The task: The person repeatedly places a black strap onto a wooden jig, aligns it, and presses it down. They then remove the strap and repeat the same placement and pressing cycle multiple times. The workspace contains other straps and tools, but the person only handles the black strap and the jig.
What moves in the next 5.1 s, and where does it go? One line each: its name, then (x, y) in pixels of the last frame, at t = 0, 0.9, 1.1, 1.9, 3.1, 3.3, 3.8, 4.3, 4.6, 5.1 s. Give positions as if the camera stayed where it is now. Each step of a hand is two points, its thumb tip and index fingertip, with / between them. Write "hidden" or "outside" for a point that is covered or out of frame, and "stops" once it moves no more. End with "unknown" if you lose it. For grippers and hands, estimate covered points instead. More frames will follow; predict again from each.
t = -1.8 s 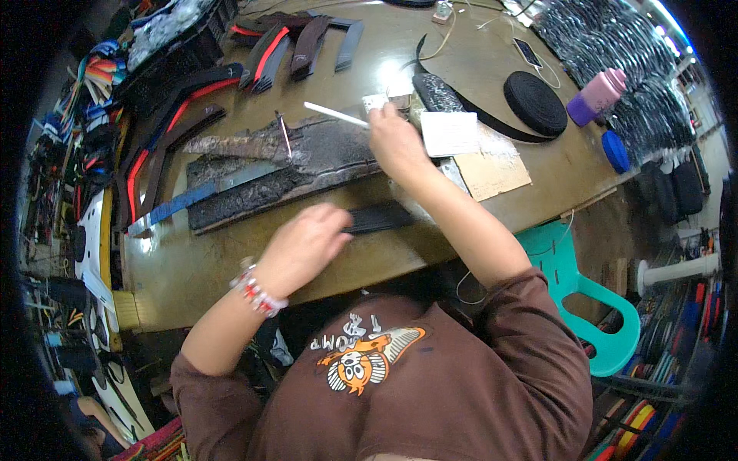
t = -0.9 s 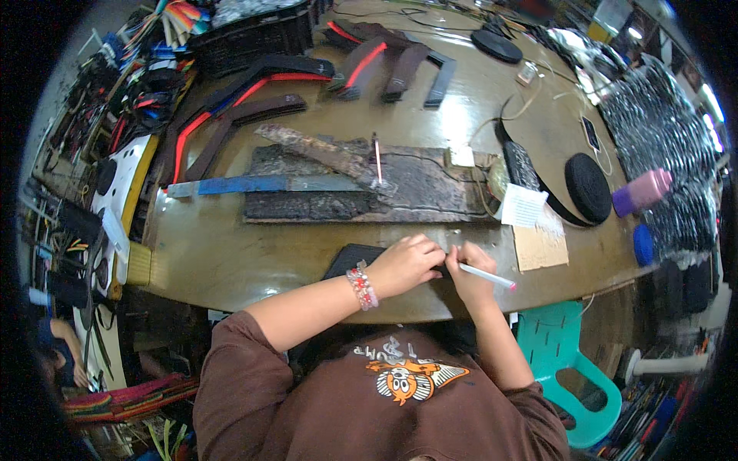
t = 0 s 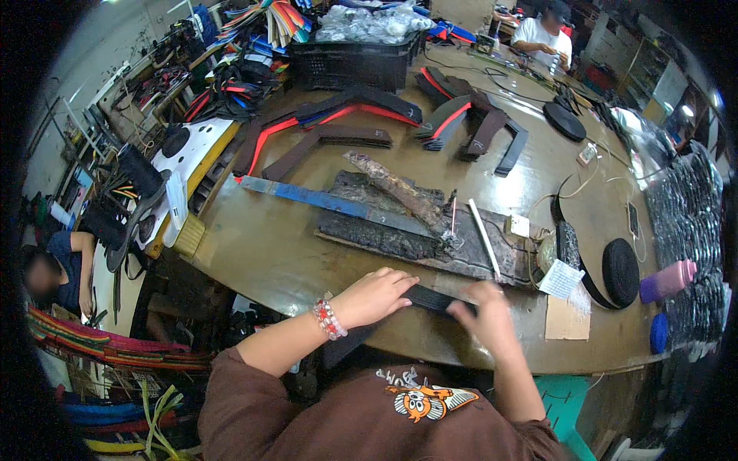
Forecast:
stack of black V-shaped straps: (415, 295) (368, 248) (284, 134) (272, 125) (271, 118) stops
long black webbing strap: (582, 277) (582, 277) (582, 277) (582, 277) (582, 277) (582, 277) (582, 277) (567, 247) (578, 264) (518, 346)
left hand: (408, 305)/(415, 280) (349, 281)/(351, 261) (263, 197)/(265, 177) (257, 150)/(254, 150) (120, 200)/(116, 199) unknown
right hand: (454, 309)/(466, 290) (419, 283)/(429, 253) (355, 147)/(348, 120) (329, 113)/(326, 106) outside/(148, 460) unknown

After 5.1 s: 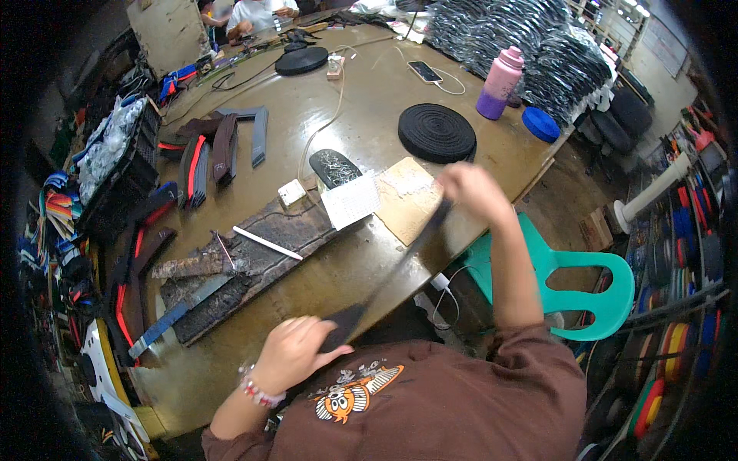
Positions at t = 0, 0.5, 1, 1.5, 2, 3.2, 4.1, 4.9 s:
roll of black webbing: (437, 131) (401, 100) (391, 103) stops
long black webbing strap: (392, 274) (179, 420) (322, 362) (328, 354) (213, 263) (249, 249) (298, 307) (272, 323)
left hand: (348, 348)/(334, 326) (176, 435)/(160, 428) (284, 378)/(259, 369) (330, 358)/(322, 345) (194, 304)/(179, 294) (220, 257)/(203, 274) (268, 318)/(264, 318) (261, 318)/(258, 320)
right hand: (445, 194)/(447, 193) (444, 154)/(455, 151) (388, 372)/(352, 337) (342, 362)/(342, 343) (201, 290)/(199, 281) (266, 254)/(286, 246) (295, 308)/(281, 303) (274, 322)/(275, 316)

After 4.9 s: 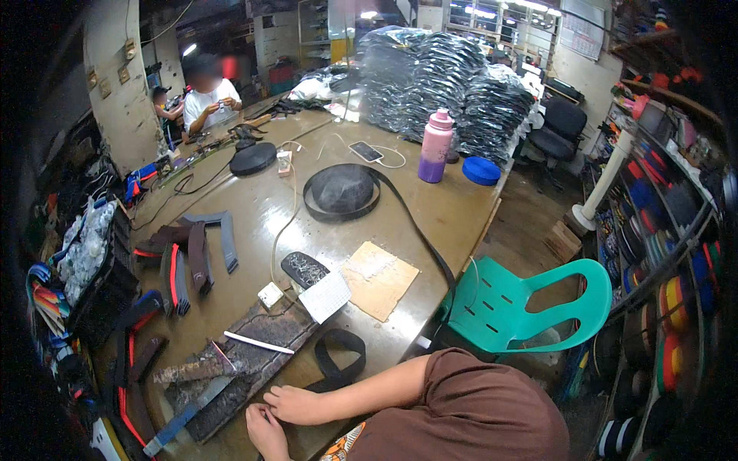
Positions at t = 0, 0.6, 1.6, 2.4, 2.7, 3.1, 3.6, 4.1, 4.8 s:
long black webbing strap: (277, 413) (272, 399) (226, 356) (195, 349) (225, 353) (235, 354) (286, 338) (291, 393) (285, 391)
black V-shaped strap piece: hidden hidden hidden hidden hidden hidden (187, 369) (283, 401) (278, 396)
left hand: (266, 409)/(264, 411) (246, 404)/(242, 408) (171, 367)/(167, 376) (169, 366)/(166, 360) (202, 376)/(187, 365) (214, 360)/(192, 372) (222, 370)/(213, 360) (274, 403)/(270, 404) (271, 396)/(267, 400)
right hand: (279, 411)/(279, 406) (297, 409)/(280, 388) (280, 350)/(299, 340) (228, 355)/(231, 339) (263, 340)/(271, 326) (271, 351)/(287, 341) (297, 341)/(292, 340) (296, 388)/(283, 385) (303, 399)/(276, 383)

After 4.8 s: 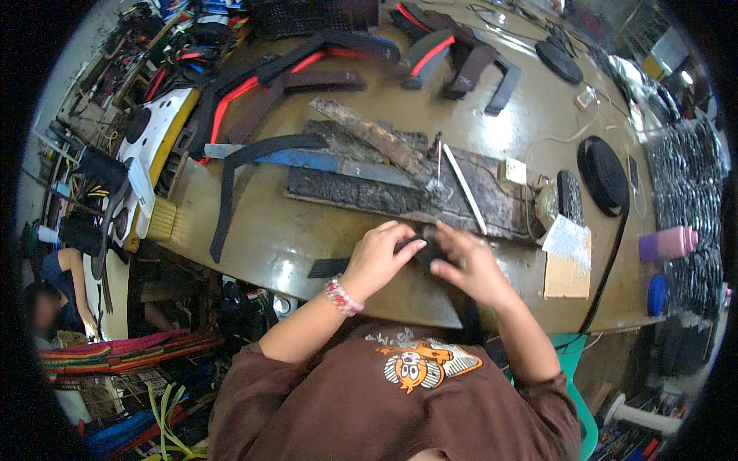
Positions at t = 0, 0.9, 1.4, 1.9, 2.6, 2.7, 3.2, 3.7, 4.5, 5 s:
long black webbing strap: (431, 247) (414, 161) (495, 176) (434, 162) (430, 170) (429, 170) (468, 245) (420, 256) (436, 156) (417, 165)
black V-shaped strap piece: (413, 239) (338, 115) (239, 156) (228, 169) stops
black V-shaped strap piece: hidden hidden hidden hidden hidden hidden (403, 177) (407, 248) (345, 109) (342, 116)
left hand: (417, 236)/(405, 233) (339, 109)/(320, 111) (240, 142)/(225, 140) (363, 140)/(371, 124) (407, 152)/(360, 122) (403, 153)/(359, 123) (399, 177)/(396, 171) (408, 243)/(402, 240) (344, 106)/(326, 107) (343, 108)/(323, 112)
right hand: (434, 269)/(432, 232) (471, 218)/(482, 235) (509, 204)/(500, 210) (479, 187)/(496, 184) (461, 204)/(481, 216) (463, 204)/(481, 214) (478, 254)/(476, 246) (438, 265)/(426, 245) (500, 211)/(517, 210) (473, 222)/(493, 237)

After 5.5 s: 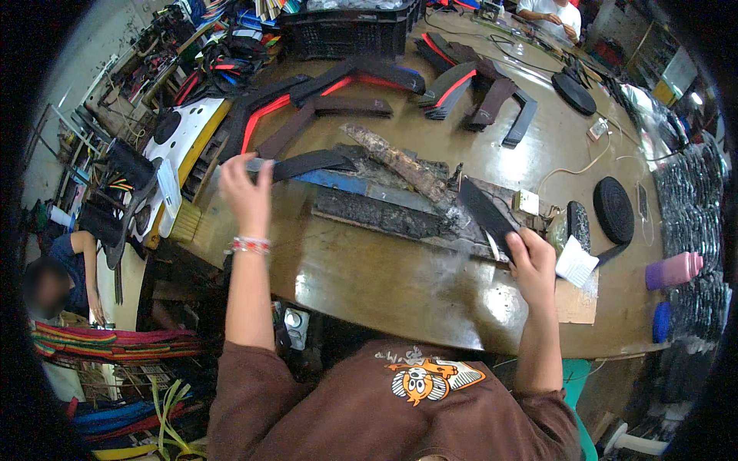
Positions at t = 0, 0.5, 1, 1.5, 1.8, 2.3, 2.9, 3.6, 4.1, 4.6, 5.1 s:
roll of black webbing: (613, 210) (607, 213) (604, 214) (604, 214) (604, 214) (604, 214) (604, 214) (604, 214) (604, 214) (591, 222) (589, 218)
long black webbing strap: (488, 213) (452, 189) (450, 199) (509, 235) (471, 276) (433, 272) (449, 243) (437, 191) (514, 240) (445, 177) (441, 191)
black V-shaped strap piece: (274, 171) (257, 184) (257, 184) (257, 184) (257, 184) (257, 184) (257, 184) (257, 184) hidden hidden hidden
black V-shaped strap piece: hidden hidden hidden (415, 177) (417, 226) (421, 268) (390, 200) (367, 142) (257, 180) stops
left hand: (282, 164)/(264, 160) (387, 172)/(395, 154) (425, 177)/(386, 154) (429, 195)/(426, 168) (420, 223)/(414, 220) (421, 264)/(415, 261) (383, 190)/(374, 192) (365, 135)/(349, 136) (251, 160)/(239, 163) (382, 151)/(389, 143) (408, 170)/(385, 150)
right hand: (508, 232)/(514, 252) (500, 221)/(513, 215) (478, 235)/(493, 242) (512, 247)/(510, 245) (478, 280)/(479, 273) (444, 288)/(437, 267) (510, 308)/(520, 295) (486, 254)/(503, 264) (518, 264)/(525, 274) (482, 207)/(498, 196) (477, 228)/(492, 236)

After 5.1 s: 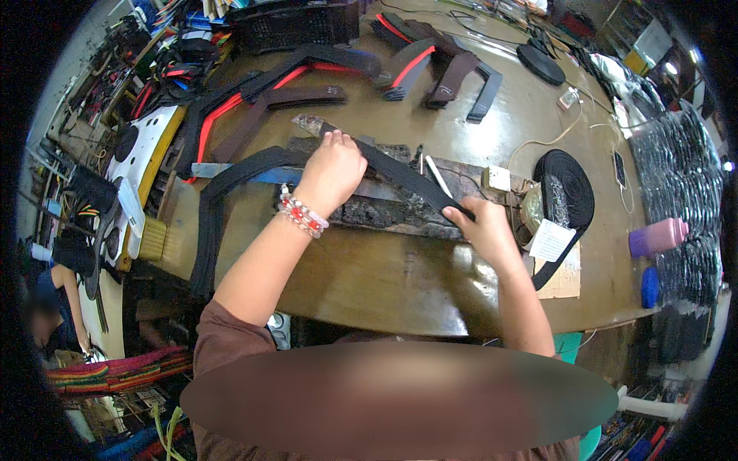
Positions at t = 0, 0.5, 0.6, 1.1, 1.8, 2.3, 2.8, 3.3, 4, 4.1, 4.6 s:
long black webbing strap: (404, 175) (424, 193) (457, 215) (428, 266) (411, 259) (419, 180) (391, 180) (484, 226) (401, 156) (412, 168) (414, 181)
black V-shaped strap piece: hidden hidden (371, 163) (384, 255) (403, 255) (329, 128) (319, 134) (274, 128) (214, 189) stops
left hand: (367, 156)/(342, 138) (381, 169)/(346, 133) (381, 176)/(375, 142) (387, 251)/(375, 252) (405, 259)/(395, 248) (328, 126)/(316, 129) (312, 124)/(298, 128) (262, 122)/(252, 131) (336, 140)/(337, 133) (346, 157)/(347, 141) (389, 165)/(345, 136)
right hand: (446, 210)/(462, 217) (450, 215)/(458, 218) (468, 228)/(469, 226) (436, 267)/(434, 255) (414, 283)/(409, 262) (497, 245)/(510, 236) (448, 228)/(461, 233) (496, 244)/(500, 253) (450, 181)/(465, 174) (464, 190)/(484, 188) (447, 217)/(466, 226)

